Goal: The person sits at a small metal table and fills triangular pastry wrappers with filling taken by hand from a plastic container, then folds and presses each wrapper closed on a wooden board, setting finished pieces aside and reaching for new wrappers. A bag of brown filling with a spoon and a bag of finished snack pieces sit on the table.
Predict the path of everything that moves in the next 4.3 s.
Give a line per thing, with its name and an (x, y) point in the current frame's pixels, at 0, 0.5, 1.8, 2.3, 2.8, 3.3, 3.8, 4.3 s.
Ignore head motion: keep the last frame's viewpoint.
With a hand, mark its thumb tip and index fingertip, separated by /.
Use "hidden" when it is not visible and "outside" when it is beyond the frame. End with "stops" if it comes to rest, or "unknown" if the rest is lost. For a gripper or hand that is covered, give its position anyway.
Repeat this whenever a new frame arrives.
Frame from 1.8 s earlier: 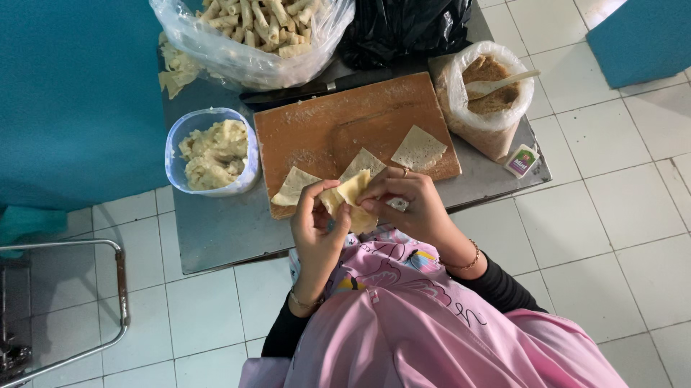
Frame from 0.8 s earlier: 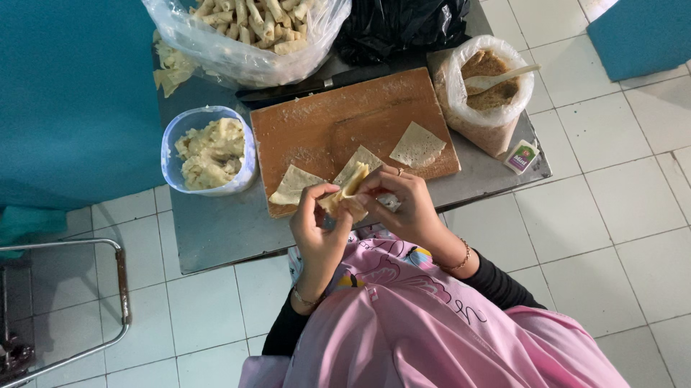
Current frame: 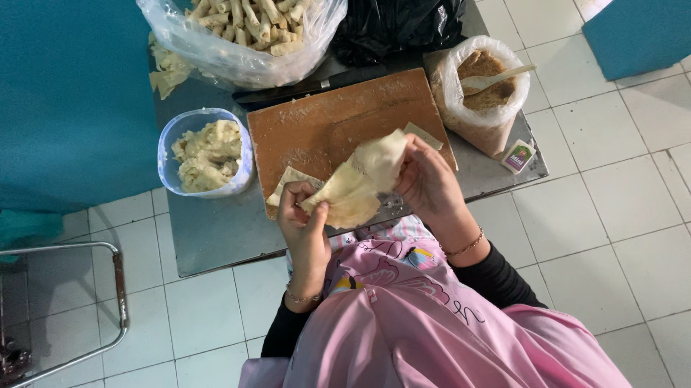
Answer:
stack of pastry wrappers: (343, 204) (318, 187) (351, 188) (316, 192) (308, 188) (324, 187) (348, 187) (324, 193)
triangular pastry wrapper: (380, 160) (396, 81) (399, 95) stops
triangular pastry wrapper: hidden hidden hidden (394, 114) (343, 122) (349, 124) stops
left hand: (326, 203)/(314, 193) (299, 191)/(283, 181) (348, 200)/(335, 181) (304, 194)/(285, 175) (294, 192)/(275, 175) (311, 193)/(294, 177) (339, 199)/(331, 181) (309, 198)/(295, 181)
right hand: (415, 145)/(403, 149) (409, 94)/(403, 88) (355, 206)/(360, 184) (409, 106)/(401, 104) (350, 134)/(349, 129) (415, 117)/(409, 110) (345, 205)/(353, 175) (364, 168)/(358, 170)

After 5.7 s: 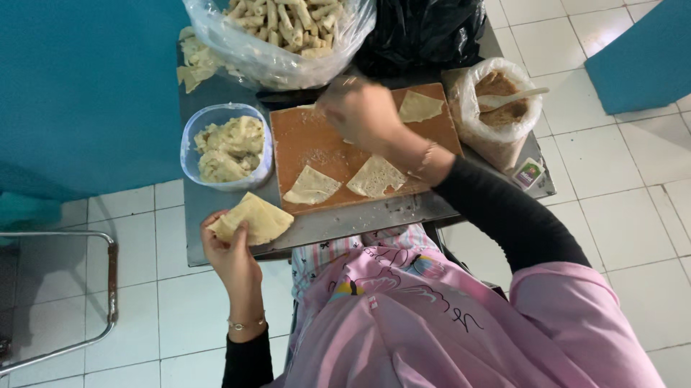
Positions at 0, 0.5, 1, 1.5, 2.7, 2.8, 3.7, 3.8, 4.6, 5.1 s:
left hand: (245, 222)/(225, 213) (256, 224)/(229, 214) (279, 225)/(261, 214) (286, 224)/(275, 212) (338, 171)/(327, 146) (338, 171)/(327, 147) (337, 169)/(328, 148) (338, 170)/(328, 149) (338, 170)/(328, 151) (355, 156)/(344, 136)
right hand: (330, 116)/(325, 109) (303, 144)/(286, 136) (269, 158)/(251, 144) (287, 143)/(259, 127) (337, 147)/(318, 130) (339, 145)/(315, 126) (345, 140)/(322, 125) (350, 138)/(324, 128) (330, 150)/(317, 127) (386, 104)/(390, 93)

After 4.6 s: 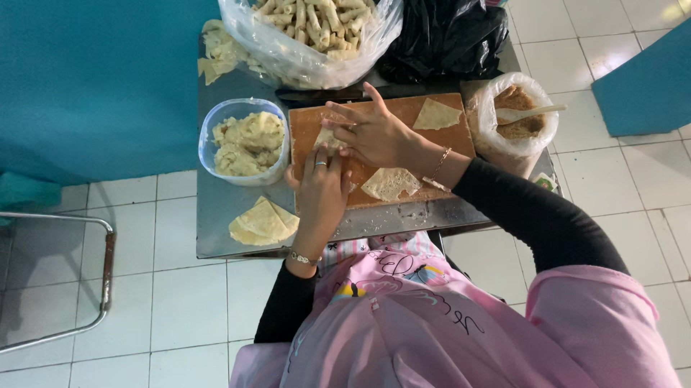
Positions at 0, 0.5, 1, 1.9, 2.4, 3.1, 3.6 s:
left hand: (348, 172)/(340, 153) (366, 159)/(357, 139) (378, 163)/(374, 143) (378, 165)/(375, 143) (376, 165)/(376, 143) (389, 163)/(377, 141) (216, 134)/(213, 129)
right hand: (342, 152)/(331, 128) (400, 111)/(405, 99) (394, 151)/(390, 118) (409, 146)/(390, 122) (400, 153)/(389, 123) (399, 148)/(397, 131) (352, 129)/(339, 109)

